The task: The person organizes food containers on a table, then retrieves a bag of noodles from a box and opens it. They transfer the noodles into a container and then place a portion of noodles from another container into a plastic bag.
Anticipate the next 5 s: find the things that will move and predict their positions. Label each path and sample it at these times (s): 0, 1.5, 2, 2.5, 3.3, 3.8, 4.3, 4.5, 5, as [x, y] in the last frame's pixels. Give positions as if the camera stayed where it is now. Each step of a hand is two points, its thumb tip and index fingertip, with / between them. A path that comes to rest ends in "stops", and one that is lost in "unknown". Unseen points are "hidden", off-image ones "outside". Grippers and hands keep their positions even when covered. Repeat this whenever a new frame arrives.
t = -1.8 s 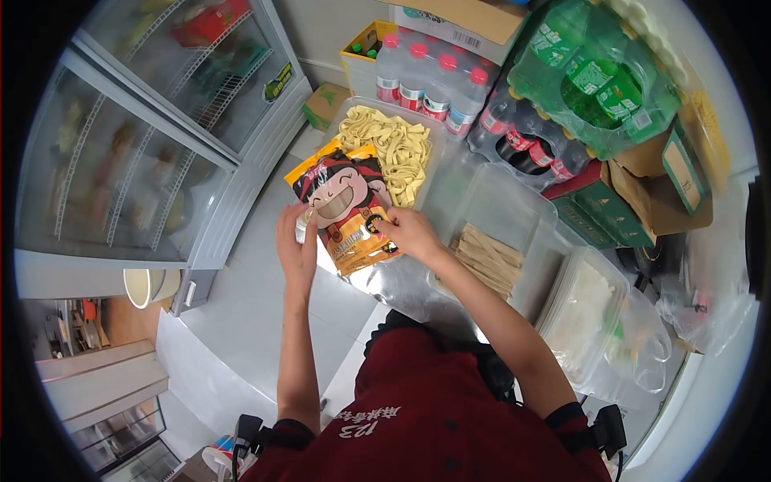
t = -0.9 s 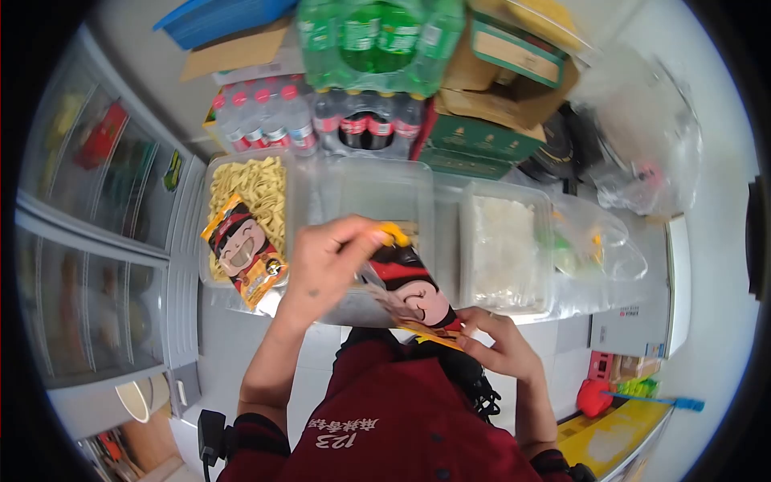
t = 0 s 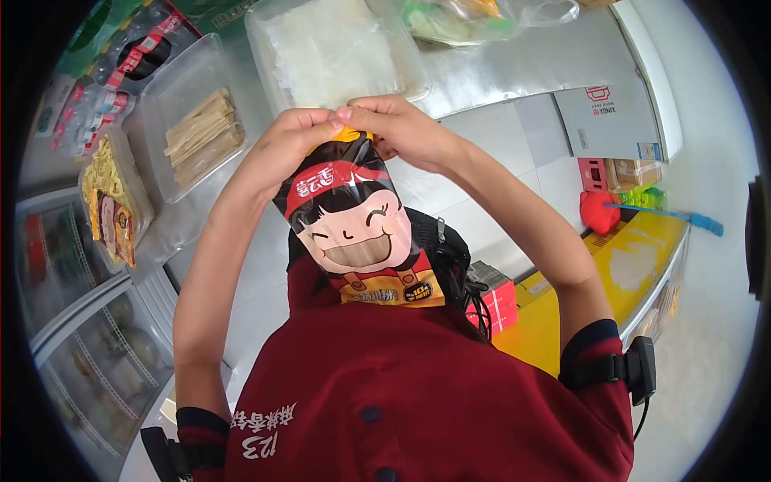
orange cartoon noodle packet: [355, 223] [360, 205] [388, 202] [377, 210] [381, 214] [371, 209] [360, 228] [389, 196] [527, 15]
clear inner pack of brown noodles: hidden [360, 187] [404, 185] [404, 175] [404, 157] [383, 143] [366, 110] [397, 84] [153, 46]
left hand: [341, 118]/[353, 130] [332, 120]/[339, 126] [381, 113]/[384, 124] [373, 120]/[379, 134] [360, 134]/[366, 113] [345, 126]/[345, 112] [308, 98]/[295, 78] [338, 75]/[331, 48] [94, 56]/[132, 11]
right hand: [339, 112]/[347, 142] [445, 215]/[474, 226] [447, 219]/[440, 210] [379, 176]/[384, 182] [424, 147]/[409, 139] [402, 213]/[412, 183] [405, 226]/[397, 193] [414, 197]/[411, 171] [582, 80]/[577, 65]

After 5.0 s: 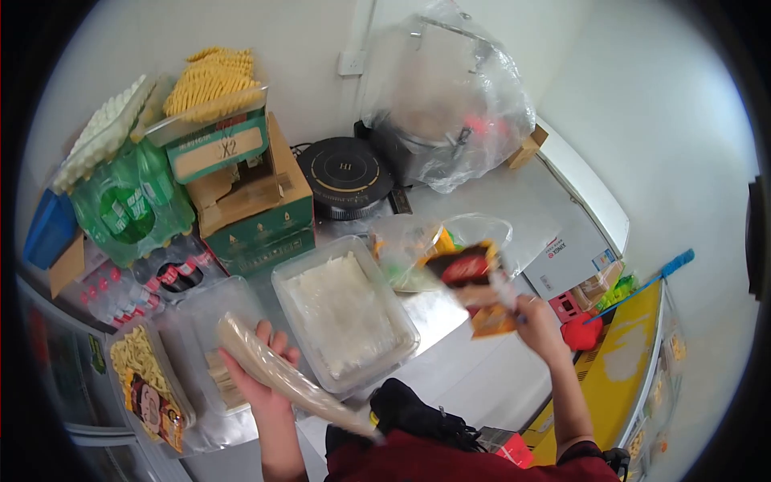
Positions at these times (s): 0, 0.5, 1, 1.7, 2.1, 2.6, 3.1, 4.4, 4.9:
orange cartoon noodle packet: [475, 287] [435, 233] [493, 175] [411, 258] [398, 237] [396, 242] [415, 243] [421, 241] [421, 241]
clear inner pack of brown noodles: [287, 377] [388, 411] [450, 313] [413, 267] [436, 274] [439, 284] [437, 327] [460, 414] [478, 408]
left hand: [221, 355]/[248, 335] [340, 409]/[348, 388] [416, 288]/[428, 278] [388, 247]/[389, 230] [395, 256]/[409, 234] [398, 271]/[408, 250] [396, 319]/[401, 303] [468, 413]/[446, 398] [479, 388]/[474, 386]
right hand: [513, 320]/[509, 311] [488, 229]/[483, 226] [515, 216]/[511, 213] [485, 252]/[481, 248] [446, 247]/[443, 236] [427, 260]/[417, 253] [466, 260]/[456, 254] [487, 411]/[487, 395] [485, 383]/[489, 368]

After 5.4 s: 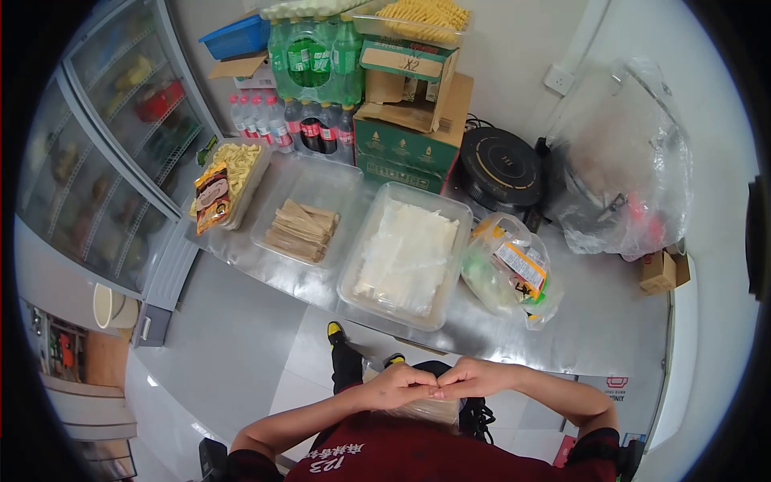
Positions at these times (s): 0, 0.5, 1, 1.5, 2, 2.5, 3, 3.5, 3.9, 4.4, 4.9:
clear inner pack of brown noodles: [419, 407] [421, 414] [416, 400] [407, 377] [384, 371] [301, 297] [258, 205] [263, 208] [233, 186] [247, 189] [238, 199]
left hand: [436, 394]/[436, 391] [451, 399]/[452, 400] [435, 383]/[436, 388] [397, 346]/[398, 355] [363, 338]/[370, 343] [291, 277]/[299, 276] [231, 203]/[249, 210] [259, 206]/[277, 215] [216, 183]/[259, 206] [251, 209]/[264, 196] [240, 215]/[258, 203]
right hand: [439, 398]/[453, 397] [461, 412]/[471, 403] [452, 419]/[468, 413] [475, 426]/[499, 428] [464, 398]/[442, 355] [303, 285]/[311, 255] [275, 182]/[285, 184] [270, 168]/[273, 175] [250, 154]/[256, 158] [236, 176]/[272, 149] [235, 181]/[259, 163]

